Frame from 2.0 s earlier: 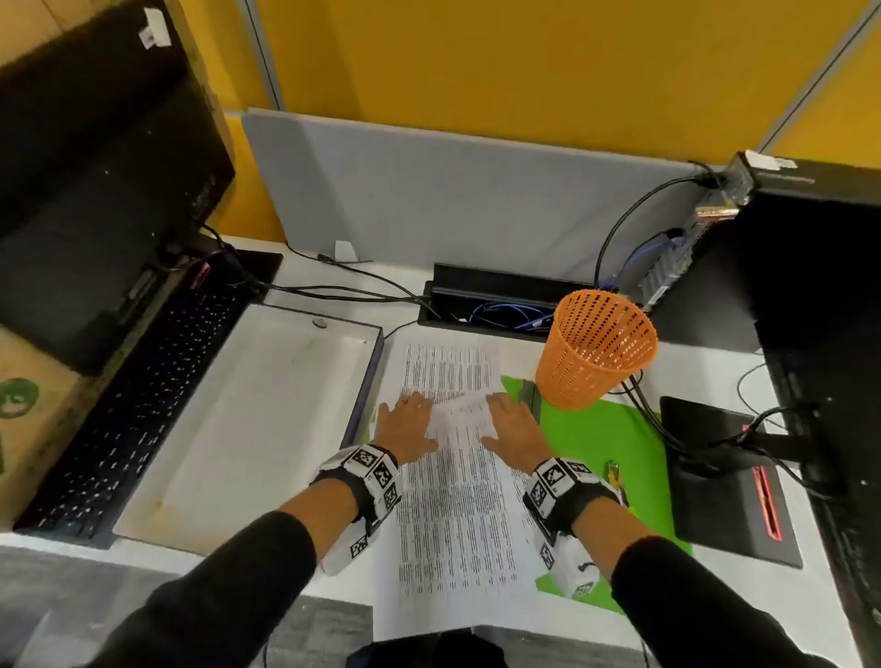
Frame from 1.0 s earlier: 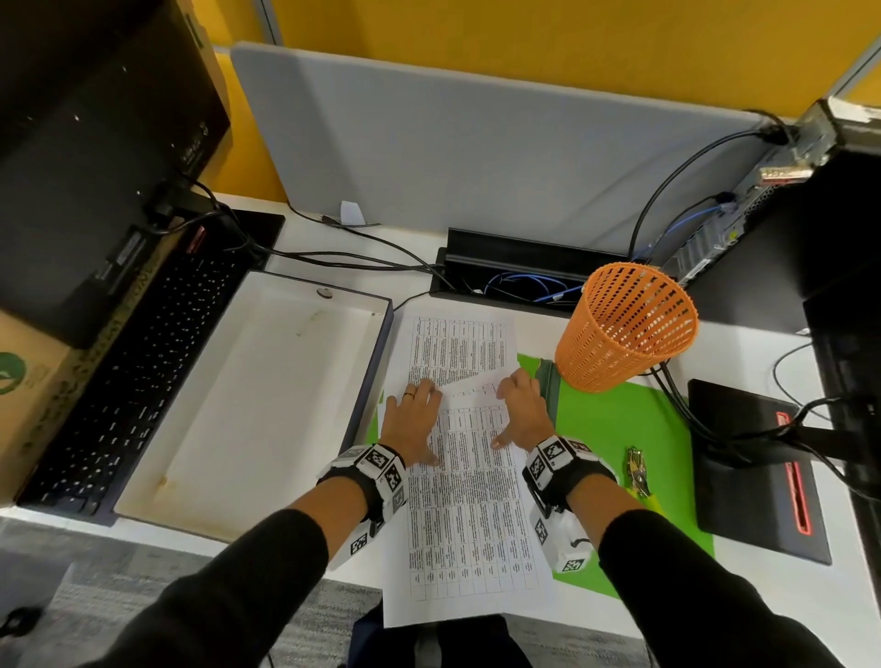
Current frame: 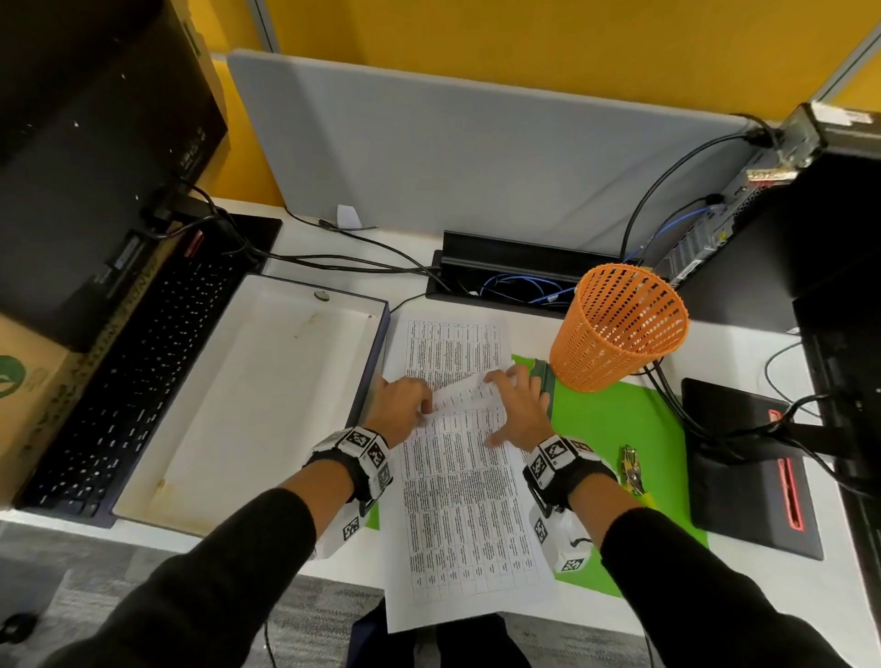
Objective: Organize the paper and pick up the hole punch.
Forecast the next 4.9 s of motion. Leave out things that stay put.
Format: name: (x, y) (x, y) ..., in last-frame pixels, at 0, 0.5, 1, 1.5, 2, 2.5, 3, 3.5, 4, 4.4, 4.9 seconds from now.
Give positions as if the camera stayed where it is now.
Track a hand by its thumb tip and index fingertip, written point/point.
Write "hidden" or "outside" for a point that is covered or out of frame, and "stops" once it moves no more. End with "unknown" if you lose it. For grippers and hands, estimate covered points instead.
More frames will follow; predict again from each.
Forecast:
stack of printed paper sheets: (463, 489) (459, 452) (459, 414) (463, 425) (473, 422) (460, 351) (461, 321) (461, 298) (414, 254) (395, 251) (395, 245)
single printed paper sheet: (449, 379) (449, 379) (449, 379) (449, 379) (449, 379) (449, 379) (449, 379) (449, 379) (449, 379) (449, 379) (433, 362)
left hand: (425, 418)/(427, 410) (416, 397)/(411, 387) (429, 402)/(418, 370) (433, 394)/(435, 380) (441, 398)/(437, 385) (421, 325)/(414, 307) (401, 322)/(390, 308) (414, 323)/(405, 300) (370, 280)/(363, 261) (353, 279)/(346, 258) (353, 273)/(349, 259)
right hand: (483, 447)/(486, 386) (496, 407)/(506, 410) (517, 367)/(518, 367) (519, 375)/(518, 365) (522, 378)/(533, 360) (499, 334)/(511, 307) (514, 330)/(532, 302) (514, 335)/(511, 314) (476, 389)/(531, 366) (480, 400)/(515, 381) (516, 387)/(516, 369)

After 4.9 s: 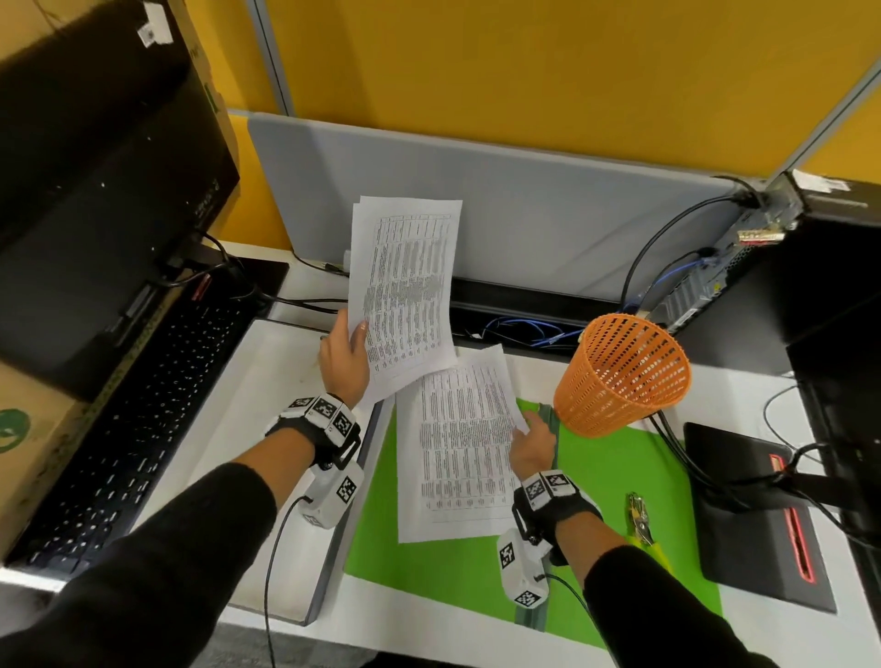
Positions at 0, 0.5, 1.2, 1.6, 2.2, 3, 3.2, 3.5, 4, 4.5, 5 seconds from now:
stack of printed paper sheets: (403, 295) (387, 287) (447, 375) (467, 353) (475, 354) (478, 350) (470, 368) (470, 379) (470, 381) (451, 356) (439, 298)
single printed paper sheet: (461, 441) (493, 452) (469, 388) hidden hidden hidden hidden hidden hidden hidden hidden
hole punch pliers with yellow-green handles: (641, 532) (641, 532) (641, 532) (641, 532) (641, 532) (641, 532) (641, 532) (641, 532) (641, 532) (578, 474) (475, 456)
left hand: (362, 323)/(359, 308) (352, 319)/(343, 299) (377, 351)/(389, 361) (409, 366)/(399, 341) (421, 361)/(410, 343) (426, 370)/(419, 344) (431, 376)/(429, 359) (430, 383)/(428, 362) (433, 385)/(429, 365) (414, 366)/(412, 350) (401, 317)/(395, 302)
right hand: (521, 433)/(521, 414) (548, 426)/(541, 423) (503, 410)/(521, 383) (512, 379)/(523, 353) (510, 373)/(533, 350) (526, 379)/(531, 361) (534, 384)/(531, 371) (568, 455)/(562, 454) (614, 551)/(672, 542) (560, 464)/(566, 474) (452, 474)/(460, 461)

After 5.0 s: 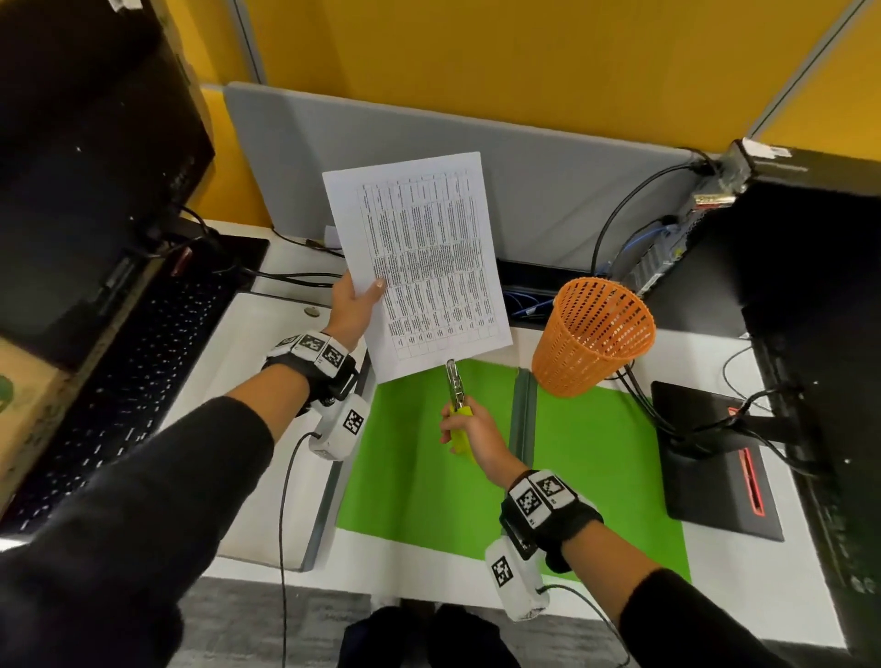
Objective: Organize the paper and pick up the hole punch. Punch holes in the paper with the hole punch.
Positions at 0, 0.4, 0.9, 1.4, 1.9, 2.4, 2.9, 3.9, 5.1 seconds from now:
stack of printed paper sheets: (420, 263) (424, 267) (431, 271) (441, 294) (449, 314) (449, 316) (451, 319) (444, 314) (426, 309)
hole punch pliers with yellow-green handles: (458, 402) (441, 419) (435, 412) (432, 429) (437, 437) (432, 437) (432, 440) (431, 437) (461, 426)
left hand: (384, 281)/(378, 269) (387, 288)/(379, 273) (393, 291)/(386, 277) (405, 312)/(399, 298) (413, 330)/(405, 318) (412, 332)/(406, 320) (414, 336)/(407, 323) (411, 332)/(405, 320) (388, 330)/(386, 315)
right hand: (437, 428)/(444, 415) (427, 445)/(427, 432) (428, 441)/(425, 429) (427, 443)/(428, 449) (434, 455)/(432, 461) (427, 456)/(428, 462) (424, 461)/(428, 462) (421, 447)/(430, 415) (454, 437)/(451, 443)

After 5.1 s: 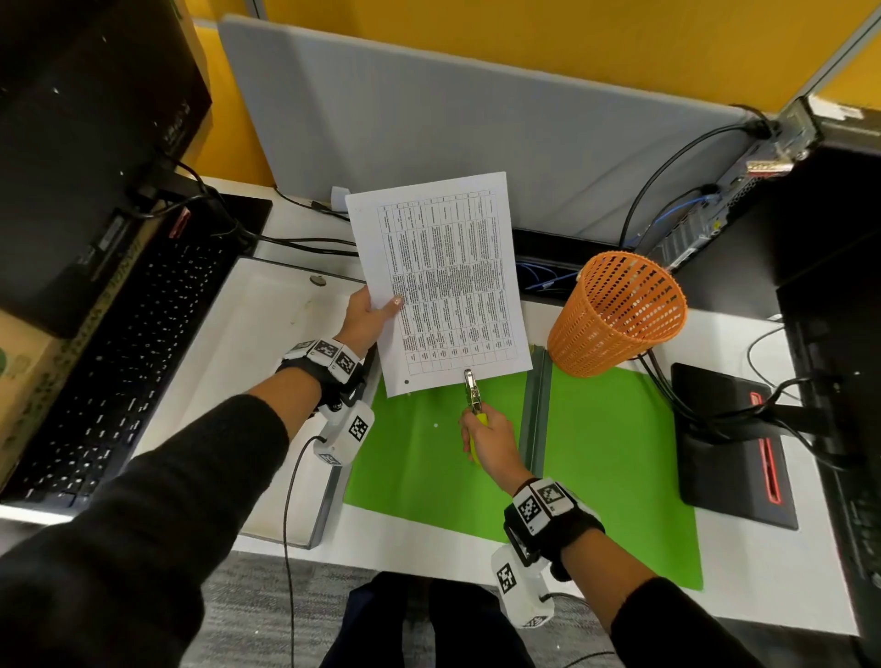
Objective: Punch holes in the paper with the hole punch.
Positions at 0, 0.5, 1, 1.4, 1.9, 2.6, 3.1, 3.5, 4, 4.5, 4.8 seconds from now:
hole punch pliers with yellow-green handles: (476, 408) (469, 411) (469, 410) (470, 412) (470, 413) (468, 412) (469, 414) (474, 414) (493, 408) (503, 409) (505, 409)
right hand: (466, 417)/(463, 422) (460, 421)/(457, 429) (461, 421)/(461, 425) (462, 424)/(464, 430) (462, 425)/(465, 432) (458, 417)/(462, 374) (459, 420)/(464, 383) (464, 419)/(476, 394) (482, 415)/(475, 422) (493, 416)/(491, 429) (495, 419)/(495, 429)

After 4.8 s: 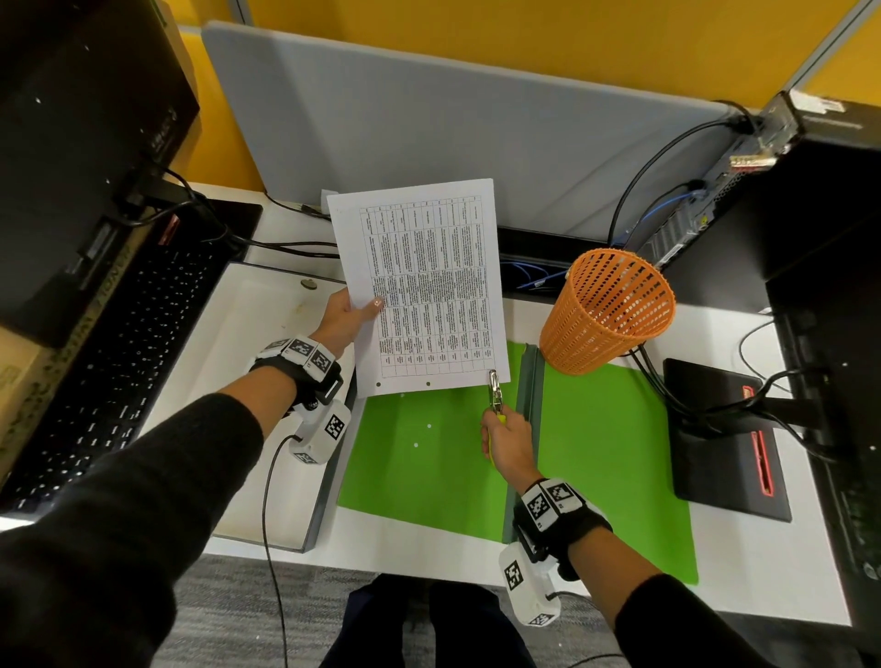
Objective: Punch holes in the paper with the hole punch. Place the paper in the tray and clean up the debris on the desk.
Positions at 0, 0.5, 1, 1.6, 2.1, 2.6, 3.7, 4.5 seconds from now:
stack of printed paper sheets: (421, 285) (423, 287) (423, 287) (421, 286) (417, 284) (417, 284) (421, 288) (432, 302)
hole punch pliers with yellow-green handles: (497, 408) (498, 409) (497, 411) (495, 408) (496, 404) (496, 406) (584, 424) hidden
right hand: (488, 418)/(488, 429) (489, 420)/(492, 429) (488, 422)/(492, 429) (489, 415)/(497, 374) (488, 412)/(491, 383) (488, 413)/(496, 371) (565, 435)/(587, 432) (513, 329)/(535, 307)

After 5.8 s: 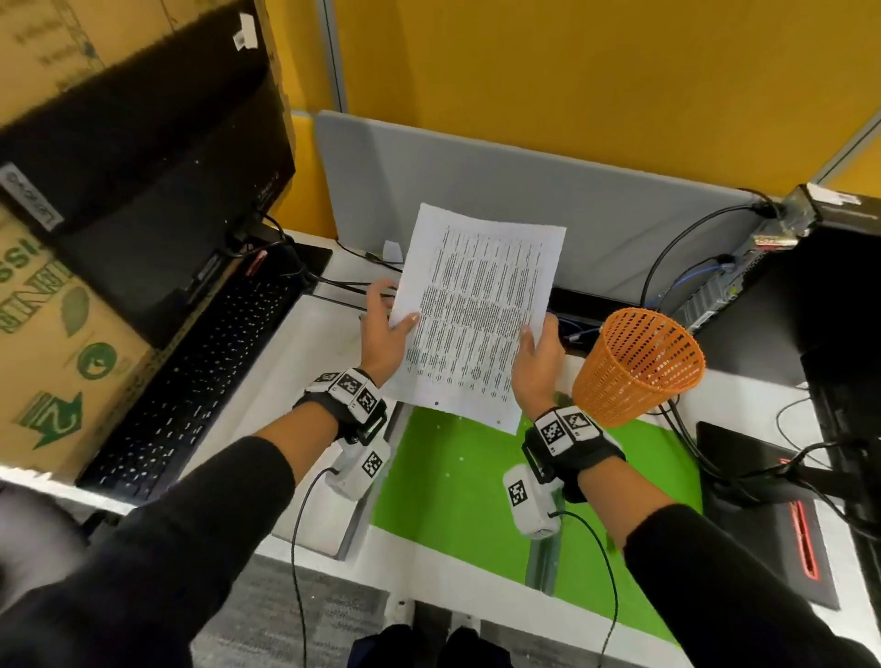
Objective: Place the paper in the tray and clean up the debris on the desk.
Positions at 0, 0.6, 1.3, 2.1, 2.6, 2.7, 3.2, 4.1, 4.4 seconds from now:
stack of printed paper sheets: (471, 314) (321, 408) (329, 404) stops
left hand: (415, 316)/(396, 287) (275, 398)/(272, 387) (306, 391)/(301, 364) (505, 463)/(512, 410) stops
right hand: (529, 326)/(532, 312) (351, 419)/(353, 407) (383, 403)/(382, 391) (551, 434)/(545, 417) (528, 430)/(527, 423) (527, 429)/(527, 424) (530, 433)/(527, 431) (550, 435)/(534, 420) (526, 431)/(526, 425)

